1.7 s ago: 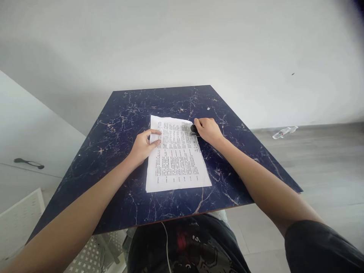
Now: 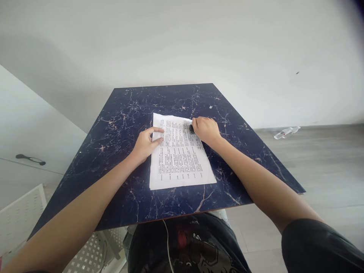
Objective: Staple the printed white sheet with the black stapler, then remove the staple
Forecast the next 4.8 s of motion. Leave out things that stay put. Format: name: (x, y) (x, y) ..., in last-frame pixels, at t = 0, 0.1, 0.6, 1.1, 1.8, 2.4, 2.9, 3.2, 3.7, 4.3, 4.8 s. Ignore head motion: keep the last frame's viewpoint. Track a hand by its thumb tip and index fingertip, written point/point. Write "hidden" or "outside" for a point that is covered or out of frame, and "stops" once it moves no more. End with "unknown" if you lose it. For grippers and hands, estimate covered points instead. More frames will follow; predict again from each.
printed white sheet: (179, 151) (179, 151) (179, 151) (177, 152) (175, 155) (212, 143) (223, 143) (224, 144) (184, 145) (129, 157) (126, 157)
black stapler: (193, 129) (193, 129) (192, 129) (202, 124) (170, 146) (212, 137) (227, 137) (228, 137) (186, 139) (129, 150) (126, 151)
left hand: (164, 141)/(164, 133) (164, 141)/(164, 133) (163, 141)/(163, 134) (160, 142)/(162, 138) (155, 139)/(157, 136) (147, 134)/(150, 132) (146, 133)/(149, 132) (147, 134)/(150, 133) (113, 128)/(117, 124) (114, 133)/(114, 128) (103, 126)/(106, 125)
right hand: (194, 119)/(195, 129) (194, 120)/(195, 129) (190, 122)/(193, 128) (198, 127)/(199, 125) (163, 152)/(165, 146) (210, 144)/(204, 135) (215, 112)/(211, 106) (207, 116)/(204, 108) (171, 117)/(172, 108) (116, 125)/(119, 116) (129, 141)/(121, 136)

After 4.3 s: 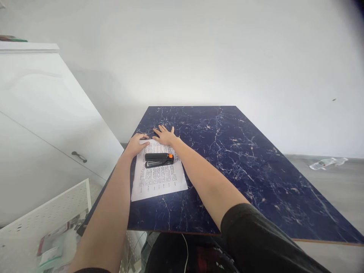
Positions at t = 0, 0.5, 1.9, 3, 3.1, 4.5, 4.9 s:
printed white sheet: (158, 165) (158, 165) (199, 165) stops
black stapler: (159, 159) (159, 159) (200, 160) (200, 149) (200, 148) (204, 157) (205, 157)
left hand: (149, 143)/(149, 139) (142, 136)/(144, 135) (172, 138)/(178, 140) (187, 144)/(188, 142) (187, 145)/(187, 142) (199, 155)/(194, 153) (190, 143)/(192, 142)
right hand: (152, 136)/(154, 129) (163, 151)/(155, 146) (215, 161)/(207, 158) (206, 156)/(193, 153) (207, 154)/(195, 151) (202, 160)/(197, 147) (214, 142)/(211, 142)

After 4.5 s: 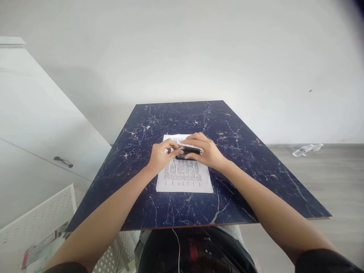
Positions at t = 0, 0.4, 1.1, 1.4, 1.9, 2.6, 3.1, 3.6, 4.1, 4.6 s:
small strip of staples: hidden (196, 137) (221, 124) stops
left hand: (183, 151)/(178, 149) (173, 140)/(176, 139) (147, 132)/(151, 131) (150, 132)/(153, 131) (169, 144)/(172, 141) (168, 148)/(173, 145) (173, 150)/(175, 151) (177, 151)/(178, 152) (177, 155)/(178, 152) (177, 156)/(177, 148)
right hand: (186, 156)/(181, 143) (198, 137)/(195, 138) (224, 126)/(223, 123) (215, 129)/(213, 128) (188, 155)/(185, 150) (188, 155)/(186, 152) stops

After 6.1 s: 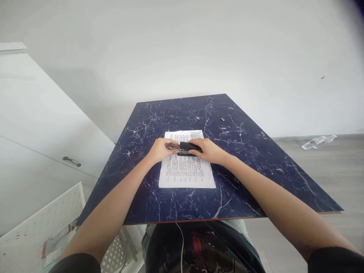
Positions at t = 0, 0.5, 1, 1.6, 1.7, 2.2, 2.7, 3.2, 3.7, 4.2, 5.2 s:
printed white sheet: (185, 158) (185, 158) (185, 158) (186, 158) (188, 158) (187, 160) (187, 158) (189, 160) (192, 164) stops
black stapler: (189, 149) (189, 149) (190, 149) (190, 148) (192, 147) (221, 136) (218, 136) (215, 137) (211, 139) (210, 139) (205, 140)
left hand: (179, 152)/(180, 147) (175, 155)/(178, 147) (177, 150)/(181, 146) (175, 142)/(173, 135) (173, 143)/(169, 134) (174, 144)/(175, 139) (175, 145)/(178, 137) (178, 147)/(180, 139) (181, 149)/(183, 141) stops
right hand: (190, 151)/(188, 148) (190, 151)/(188, 148) (194, 156)/(190, 149) (190, 154)/(189, 148) (194, 150)/(193, 146) (223, 139)/(219, 134) (214, 138)/(212, 134) (209, 141)/(207, 137) (208, 130)/(215, 141) (208, 130)/(213, 141) (204, 132)/(209, 142)

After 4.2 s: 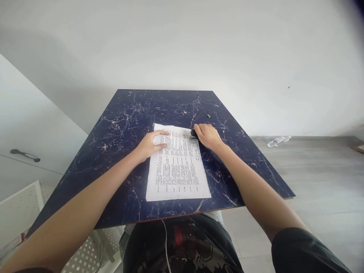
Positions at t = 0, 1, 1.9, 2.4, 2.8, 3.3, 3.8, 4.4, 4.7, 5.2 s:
printed white sheet: (177, 160) (177, 160) (177, 160) (176, 159) (177, 159) (179, 158) (179, 158) (179, 158) (179, 158) (201, 157)
black stapler: (196, 134) (191, 135) (189, 136) (196, 135) (204, 131) (176, 138) (176, 146) (174, 145) (174, 145) (195, 145)
left hand: (166, 145)/(169, 136) (167, 146)/(170, 136) (166, 146)/(170, 136) (165, 146)/(165, 139) (164, 156)/(165, 138) (166, 154)/(165, 137) (160, 141)/(163, 135) (148, 133)/(145, 126) unknown
right hand: (195, 125)/(198, 137) (190, 127)/(194, 138) (187, 131)/(190, 136) (196, 140)/(193, 135) (205, 135)/(204, 132) (179, 142)/(177, 138) (178, 133)/(173, 138) (174, 151)/(169, 144) (174, 151)/(170, 145) (197, 150)/(194, 145)

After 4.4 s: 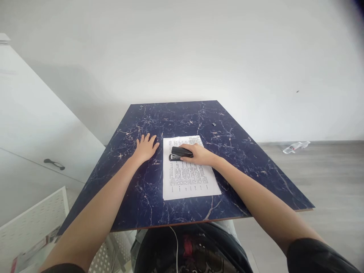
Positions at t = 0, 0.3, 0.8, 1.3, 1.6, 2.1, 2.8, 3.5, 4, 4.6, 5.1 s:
printed white sheet: (187, 166) (187, 166) (208, 165) (237, 165) (237, 164) (237, 164) (226, 165) (163, 168) (152, 170) stops
black stapler: (182, 153) (182, 153) (203, 153) (233, 152) (234, 153) (234, 153) (223, 153) (159, 156) (147, 157) (147, 157) (144, 157)
right hand: (182, 159)/(178, 153) (182, 159)/(179, 154) (204, 158)/(201, 153) (236, 155)/(229, 150) (239, 134)/(246, 141) (231, 128)/(231, 131) (205, 133)/(203, 125) (151, 133)/(158, 126) (136, 134)/(142, 127) (133, 134)/(136, 126) (142, 167)/(138, 157)

